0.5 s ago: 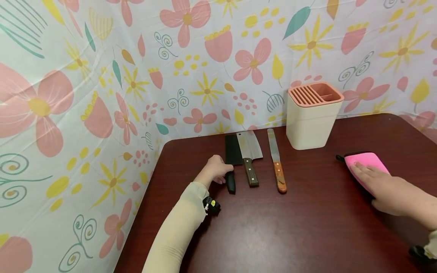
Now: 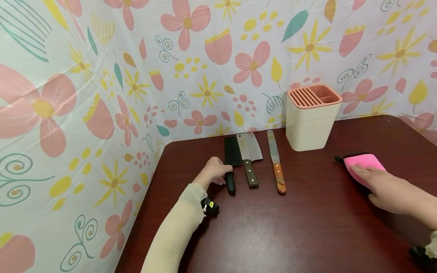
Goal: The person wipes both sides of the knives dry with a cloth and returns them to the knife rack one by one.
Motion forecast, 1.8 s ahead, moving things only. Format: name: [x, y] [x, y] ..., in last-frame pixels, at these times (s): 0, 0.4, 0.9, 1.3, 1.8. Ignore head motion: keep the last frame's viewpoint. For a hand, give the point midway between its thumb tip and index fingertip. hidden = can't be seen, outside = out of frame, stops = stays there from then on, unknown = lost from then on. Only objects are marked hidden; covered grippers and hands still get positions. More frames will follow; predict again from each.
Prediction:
pink and black cloth: [368, 172] [367, 172] [367, 166] [374, 148] [359, 107]
left hand: [235, 170] [235, 169] [233, 166] [232, 161] [230, 159]
right hand: [368, 179] [369, 184] [374, 173] [371, 143] [368, 109]

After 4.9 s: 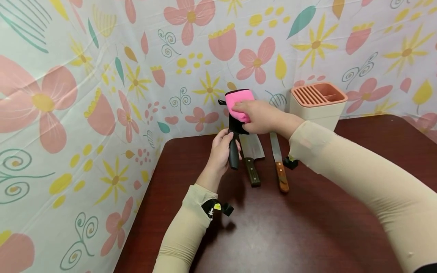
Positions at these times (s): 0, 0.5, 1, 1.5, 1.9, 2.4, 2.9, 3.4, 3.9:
pink and black cloth: [240, 105] [240, 111] [242, 117] [242, 123] [243, 126] [244, 128] [245, 130] [244, 129] [241, 125]
right hand: [246, 116] [246, 122] [248, 128] [249, 134] [250, 137] [250, 141] [252, 144] [253, 144] [262, 127]

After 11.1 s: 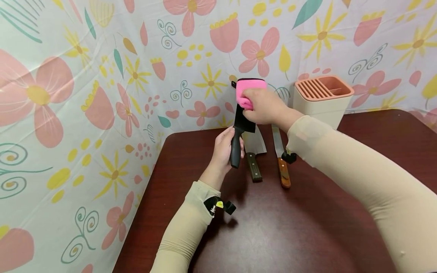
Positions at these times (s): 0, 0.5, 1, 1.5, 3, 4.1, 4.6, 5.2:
pink and black cloth: [250, 93] [247, 102] [244, 112] [245, 119] [248, 133] [245, 145] [245, 150] [248, 154]
left hand: [245, 127] [243, 127] [243, 127] [243, 127] [247, 132] [241, 135] stops
right hand: [257, 107] [255, 116] [255, 126] [255, 130] [252, 143] [252, 156] [253, 160] [258, 165]

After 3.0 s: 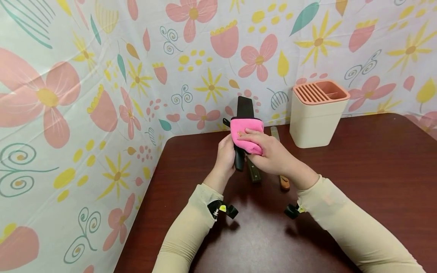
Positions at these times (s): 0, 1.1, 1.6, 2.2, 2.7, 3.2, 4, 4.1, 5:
pink and black cloth: [247, 135] [244, 147] [245, 151] [247, 156] [268, 131] [255, 134] [250, 144] [250, 146] [242, 157]
right hand: [251, 144] [252, 157] [252, 161] [257, 166] [276, 130] [258, 141] [253, 154] [253, 156] [247, 169]

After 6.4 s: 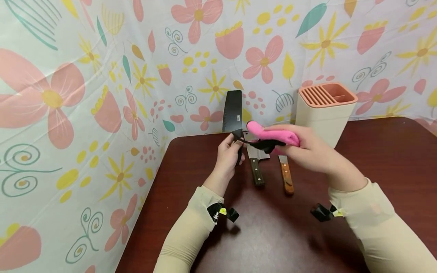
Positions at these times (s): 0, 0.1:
pink and black cloth: [272, 138] [274, 128]
right hand: [276, 140] [276, 130]

